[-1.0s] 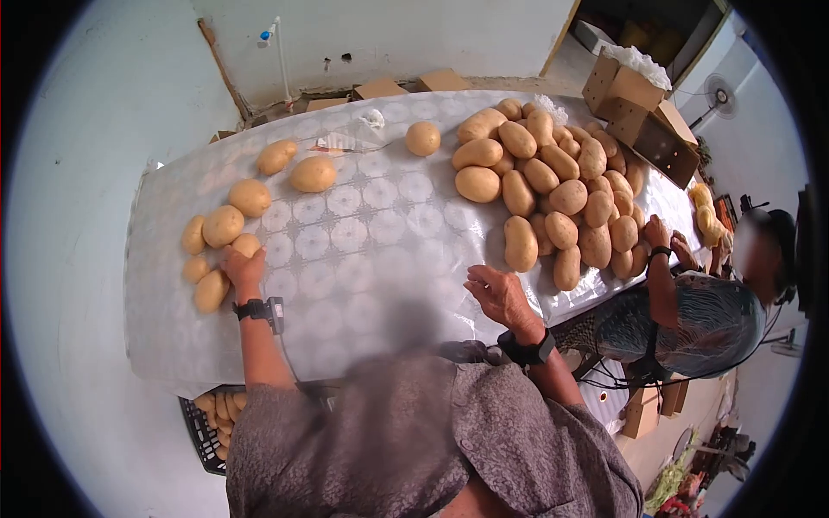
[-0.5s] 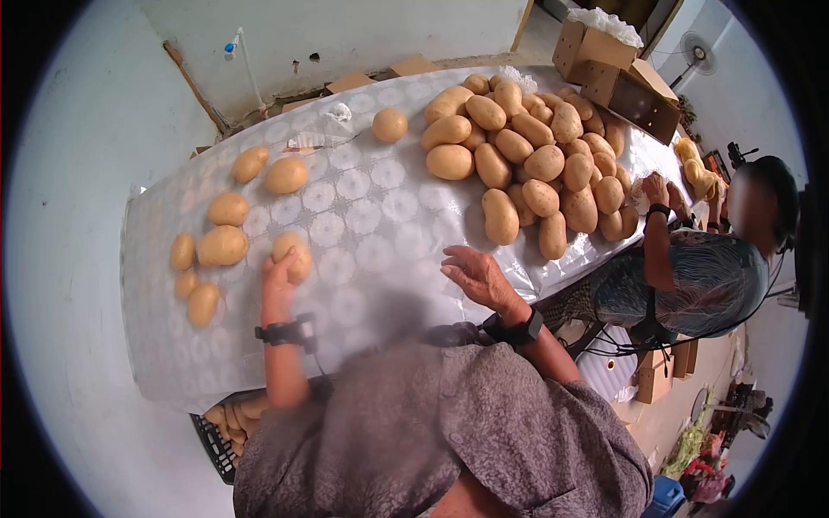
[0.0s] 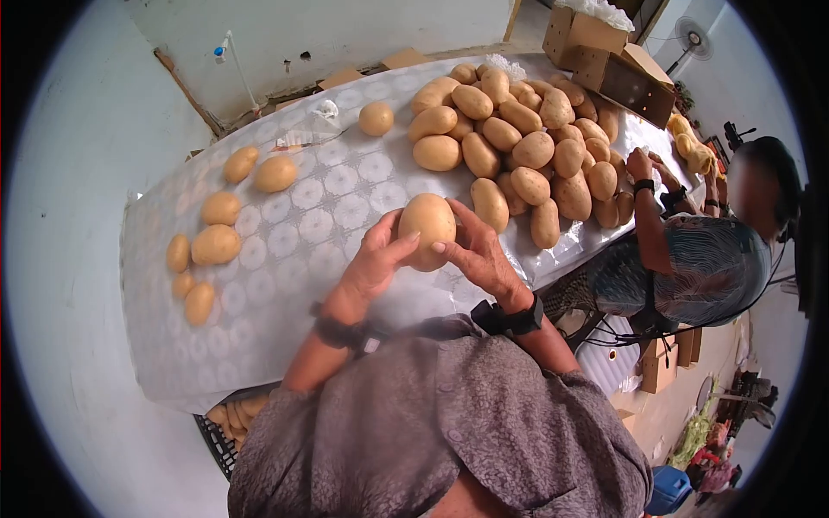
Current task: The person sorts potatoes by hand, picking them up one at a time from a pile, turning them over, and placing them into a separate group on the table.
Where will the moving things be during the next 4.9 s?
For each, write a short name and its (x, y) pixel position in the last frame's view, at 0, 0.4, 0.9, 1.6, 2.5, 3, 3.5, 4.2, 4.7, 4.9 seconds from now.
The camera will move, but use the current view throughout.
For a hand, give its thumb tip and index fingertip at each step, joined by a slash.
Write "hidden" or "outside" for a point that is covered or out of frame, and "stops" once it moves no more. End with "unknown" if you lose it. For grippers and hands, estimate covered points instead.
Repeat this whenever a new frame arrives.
oval yellow potato: (426, 231) (452, 239) (474, 257) (481, 243) (473, 252) (472, 247) (482, 250) (486, 249) (552, 225) (600, 170)
left hand: (418, 232)/(419, 212) (450, 263)/(438, 212) (462, 274)/(476, 229) (477, 270)/(483, 211) (466, 228)/(472, 222) (474, 256)/(473, 211) (468, 274)/(479, 223) (479, 259)/(478, 213) (518, 248)/(522, 217) (508, 246)/(512, 224)
right hand: (434, 244)/(441, 202) (461, 268)/(475, 203) (485, 270)/(516, 195) (493, 278)/(515, 201) (507, 245)/(485, 228) (494, 266)/(493, 216) (486, 283)/(497, 218) (504, 257)/(514, 210) (563, 217)/(565, 198) (599, 163)/(616, 157)

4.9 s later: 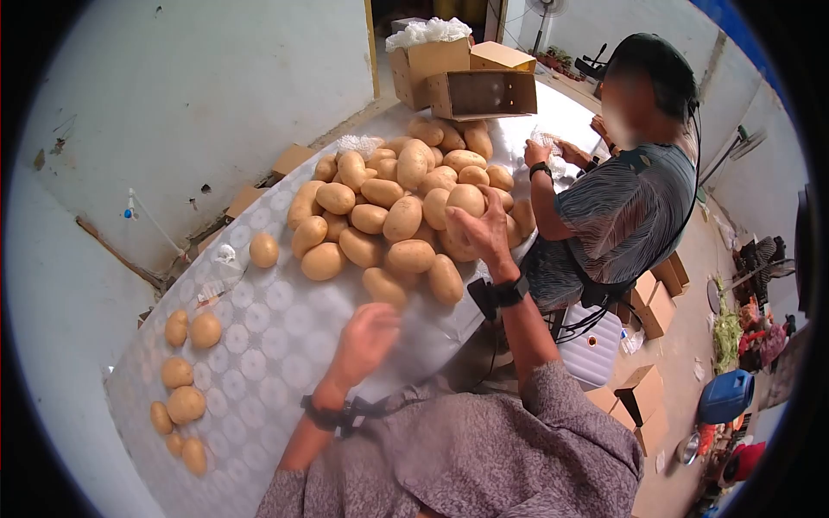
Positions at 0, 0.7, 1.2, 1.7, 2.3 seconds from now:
oval yellow potato: (465, 207) (428, 213) stops
large oblong yellow potato: (185, 404) (185, 404) (185, 404) (192, 409) (226, 407)
left hand: (394, 332)/(392, 311) (260, 383)/(243, 370) (197, 419)/(175, 397) (203, 418)/(178, 406) (231, 406)/(208, 395)
right hand: (450, 210)/(473, 188) (418, 223)/(429, 205) (309, 368)/(303, 355) (322, 381)/(317, 367) (328, 392)/(324, 375)

